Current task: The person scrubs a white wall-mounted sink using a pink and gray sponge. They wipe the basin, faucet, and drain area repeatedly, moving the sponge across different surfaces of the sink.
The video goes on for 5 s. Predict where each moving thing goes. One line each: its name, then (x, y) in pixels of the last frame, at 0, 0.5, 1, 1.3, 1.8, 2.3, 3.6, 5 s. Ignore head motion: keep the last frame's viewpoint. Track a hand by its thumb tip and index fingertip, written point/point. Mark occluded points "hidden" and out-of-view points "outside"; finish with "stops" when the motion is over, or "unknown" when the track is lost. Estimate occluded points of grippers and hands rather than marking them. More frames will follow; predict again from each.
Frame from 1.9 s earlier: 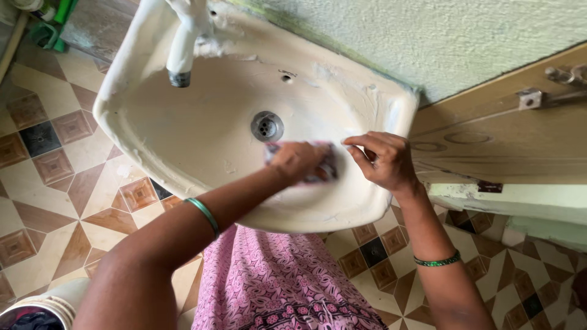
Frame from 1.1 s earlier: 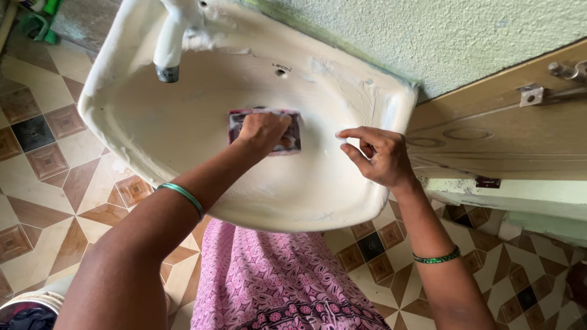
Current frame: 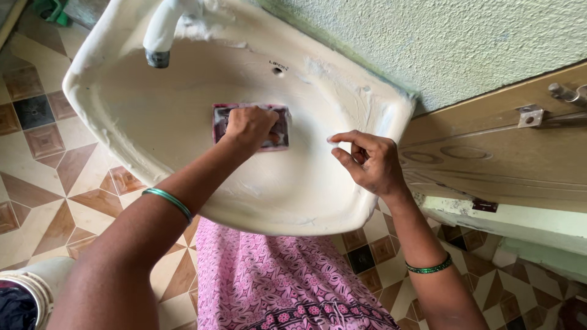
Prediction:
pink and gray scrub sponge: (250, 126) (284, 170) (293, 169) (276, 150) (281, 148) (272, 143) (280, 147) (268, 126)
left hand: (278, 142)/(270, 126) (304, 178)/(307, 161) (308, 177)/(307, 161) (302, 167)/(292, 148) (299, 152)/(301, 141) (295, 159)/(287, 145) (299, 164)/(296, 147) (285, 145)/(284, 139)

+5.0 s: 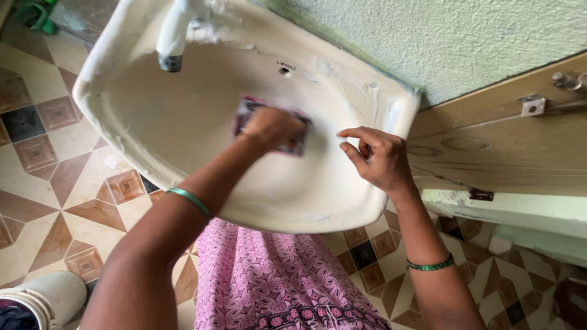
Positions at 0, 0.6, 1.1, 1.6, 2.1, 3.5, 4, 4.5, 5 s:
pink and gray scrub sponge: (272, 126) (292, 126) (288, 98) (324, 137) (300, 157) (310, 162) (302, 144) (309, 146) (293, 143)
left hand: (291, 144)/(289, 137) (302, 145)/(306, 138) (296, 114)/(303, 111) (327, 151)/(332, 150) (300, 178)/(304, 143) (257, 147)/(266, 115) (253, 150)/(266, 119) (254, 151)/(265, 123) (253, 153)/(260, 123)
right hand: (344, 145)/(343, 135) (343, 146)/(344, 139) (344, 145)/(345, 138) (340, 148)/(343, 141) (330, 175)/(303, 128) (298, 141)/(295, 134) (280, 126)/(279, 117) (290, 135)/(290, 121) (276, 128)/(275, 118)

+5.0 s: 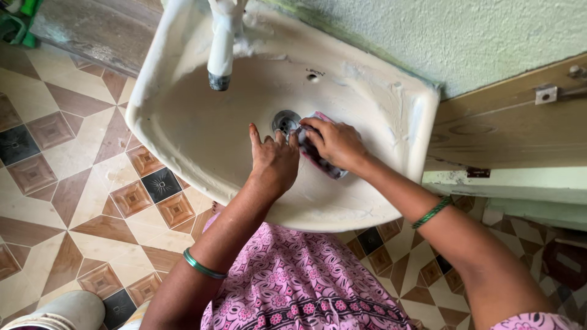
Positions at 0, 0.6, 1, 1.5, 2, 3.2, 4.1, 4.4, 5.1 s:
pink and gray scrub sponge: (324, 147) (345, 176) (347, 173) (393, 139) (383, 140) (343, 103) (340, 112) (356, 167) (333, 159)
left hand: (286, 160)/(289, 130) (283, 159)/(286, 132) (283, 157)/(284, 132) (283, 158)/(285, 132) (285, 159)/(288, 133) (285, 160)/(284, 143) stops
right hand: (308, 134)/(303, 124) (327, 155)/(320, 150) (323, 153)/(318, 146) (365, 151)/(349, 138) (352, 150)/(343, 142) (328, 121)/(312, 117) (314, 131)/(309, 123) (329, 152)/(324, 149) (314, 140)/(309, 136)

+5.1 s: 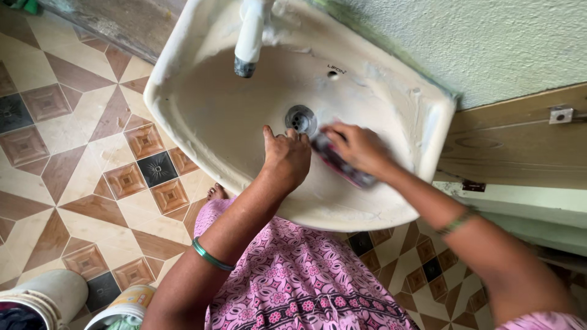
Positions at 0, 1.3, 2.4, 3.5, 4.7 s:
pink and gray scrub sponge: (347, 158) (373, 125) (348, 101) (365, 173) (333, 138)
left hand: (298, 155)/(297, 140) (299, 160)/(297, 147) (300, 164)/(297, 166) stops
right hand: (331, 137)/(324, 133) (343, 137)/(337, 132) (324, 120)/(313, 114) (349, 155)/(341, 147) (322, 132)/(318, 120)

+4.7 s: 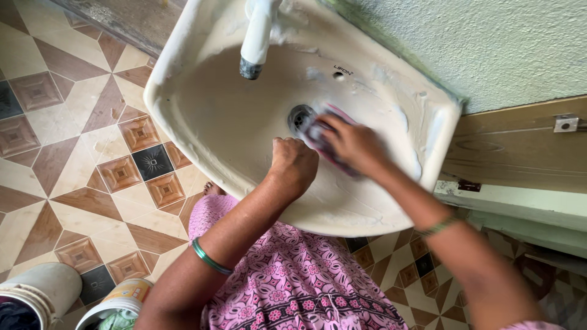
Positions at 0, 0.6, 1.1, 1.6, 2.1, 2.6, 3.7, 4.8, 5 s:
pink and gray scrub sponge: (337, 139) (333, 128) (377, 110) (331, 143) (320, 140) (285, 150) (268, 137) (231, 120) (288, 169)
left hand: (305, 164)/(301, 164) (303, 163)/(303, 167) (304, 163)/(301, 167) (320, 140)/(325, 117) (334, 166)/(342, 159) (311, 174)/(309, 136) (283, 160)/(297, 147) (272, 127)/(256, 122) (320, 171)/(313, 167)
right hand: (325, 133)/(321, 121) (316, 131)/(313, 111) (360, 130)/(341, 120) (322, 136)/(323, 122) (385, 159)/(378, 143) (419, 176)/(411, 163) (445, 192)/(438, 178) (448, 185)/(443, 177) (448, 185)/(441, 177)

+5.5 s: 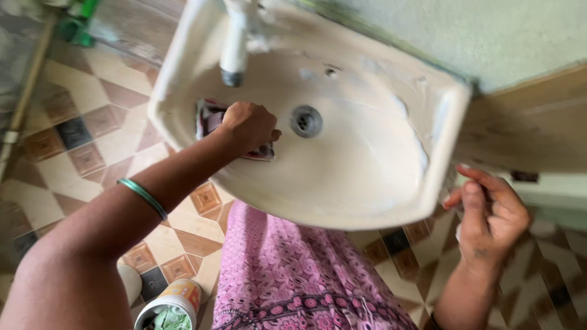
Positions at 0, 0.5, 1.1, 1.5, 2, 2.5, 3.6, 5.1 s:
pink and gray scrub sponge: (235, 130) (224, 147) (219, 152) (368, 217) (287, 180) (331, 203) (233, 169) (275, 147)
left hand: (278, 135)/(264, 134) (269, 144)/(247, 146) (266, 156)/(255, 153) (389, 221)/(385, 210) (318, 172)/(301, 175) (350, 210)/(346, 189) (136, 120)/(124, 103) (277, 139)/(287, 120)
right hand: (471, 185)/(464, 177) (460, 180)/(453, 169) (461, 184)/(456, 172) (458, 183)/(450, 173) (438, 185)/(434, 170) (325, 227)/(327, 178) (235, 150)/(218, 129) (331, 156)/(324, 132)

